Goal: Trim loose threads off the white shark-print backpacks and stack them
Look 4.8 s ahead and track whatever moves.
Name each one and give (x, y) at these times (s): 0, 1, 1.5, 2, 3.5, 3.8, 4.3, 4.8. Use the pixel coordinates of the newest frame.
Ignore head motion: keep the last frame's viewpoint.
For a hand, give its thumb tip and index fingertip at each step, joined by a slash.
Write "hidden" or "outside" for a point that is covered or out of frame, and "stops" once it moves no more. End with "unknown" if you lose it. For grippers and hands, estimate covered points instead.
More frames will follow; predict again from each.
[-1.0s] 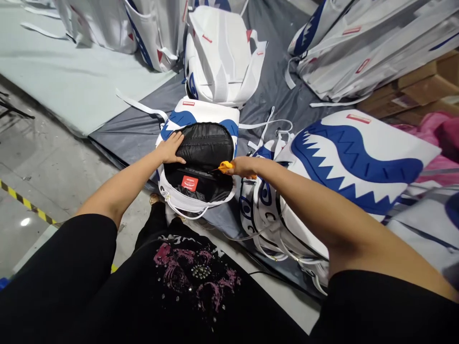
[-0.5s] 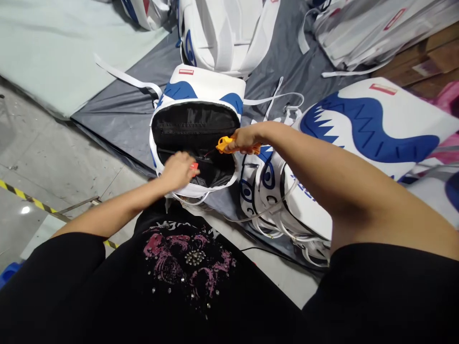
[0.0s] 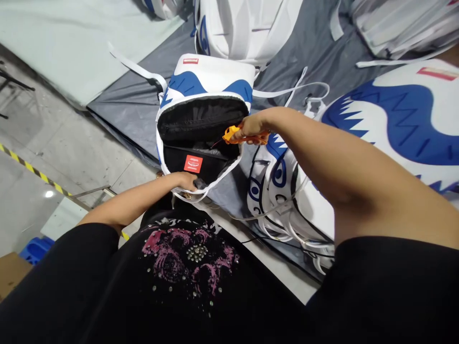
orange thread-trimming tool: (234, 136) (215, 175) (204, 156) (195, 153) (202, 173) (245, 157) (234, 183) (230, 177)
white shark-print backpack: (204, 124) (202, 126) (210, 116) (221, 128) (215, 116) (212, 112) (217, 114) (217, 118)
left hand: (197, 190)/(196, 184) (188, 152)/(201, 126) (195, 127)/(219, 107) (197, 130)/(229, 117) (200, 122)/(219, 109) (195, 126)/(216, 114) (198, 128)/(218, 119) (200, 138)/(218, 121)
right hand: (230, 142)/(239, 147) (213, 183)/(220, 183) (197, 159)/(205, 160) (195, 144)/(192, 151) (210, 164)/(216, 173) (239, 165)/(245, 169) (220, 187)/(224, 194) (225, 179)/(229, 186)

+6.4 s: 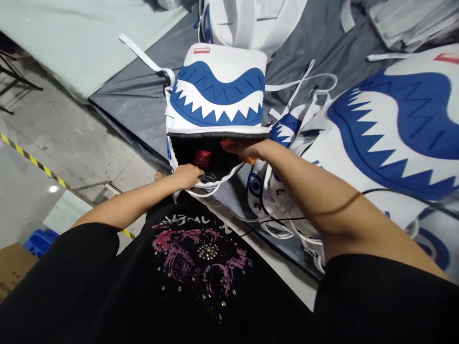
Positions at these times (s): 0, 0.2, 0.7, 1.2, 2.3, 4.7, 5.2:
orange thread-trimming tool: (229, 144) (229, 141) (230, 141) (230, 136) (222, 167) hidden hidden
white shark-print backpack: (217, 115) (215, 113) (217, 110) (216, 114) (207, 112) hidden hidden
white shark-print backpack: (251, 21) (251, 21) (251, 21) (251, 21) (251, 21) (251, 21) outside
left hand: (198, 179)/(203, 175) (194, 183)/(198, 175) (195, 173)/(193, 173) (197, 191)/(197, 187) (188, 149)/(207, 119) (273, 13)/(283, 10) (261, 17)/outside
right hand: (226, 146)/(231, 153) (227, 143)/(234, 155) (225, 143)/(239, 143) (223, 141)/(238, 144) (217, 172)/(226, 174) unknown

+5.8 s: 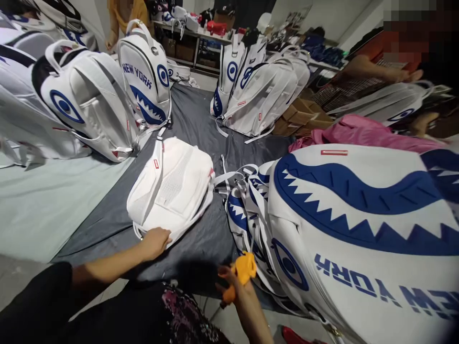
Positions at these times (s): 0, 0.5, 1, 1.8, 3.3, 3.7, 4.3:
orange thread-trimming tool: (245, 269) (227, 228) (193, 232) (238, 223) (197, 284) (196, 285) (172, 329)
white shark-print backpack: (172, 189) (168, 225) (169, 232) (168, 223) (178, 216) (175, 212) (173, 213)
left hand: (171, 235)/(169, 233) (150, 248)/(138, 228) (127, 234)/(142, 248) (185, 285)/(191, 258) (149, 229)/(158, 232) (146, 219)/(159, 225) (146, 217)/(161, 223)
right hand: (216, 273)/(219, 263) (225, 230)/(221, 230) (195, 228)/(196, 229) (236, 235)/(245, 233) (192, 288)/(198, 291) (193, 298)/(198, 298) outside

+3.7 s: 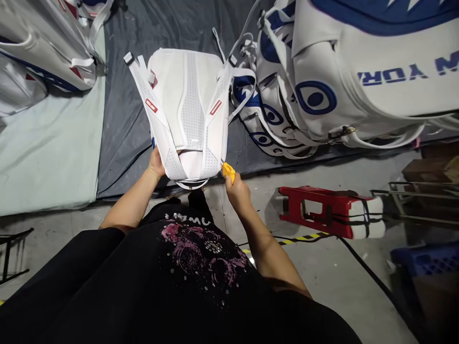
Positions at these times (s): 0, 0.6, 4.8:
orange thread-trimming tool: (228, 172) (219, 202) hidden
white shark-print backpack: (188, 115) (187, 116) (185, 141)
left hand: (162, 138)/(177, 140) (161, 136)/(177, 137) (194, 109)/(187, 127)
right hand: (229, 179)/(232, 180) (219, 211)/(221, 212) unknown

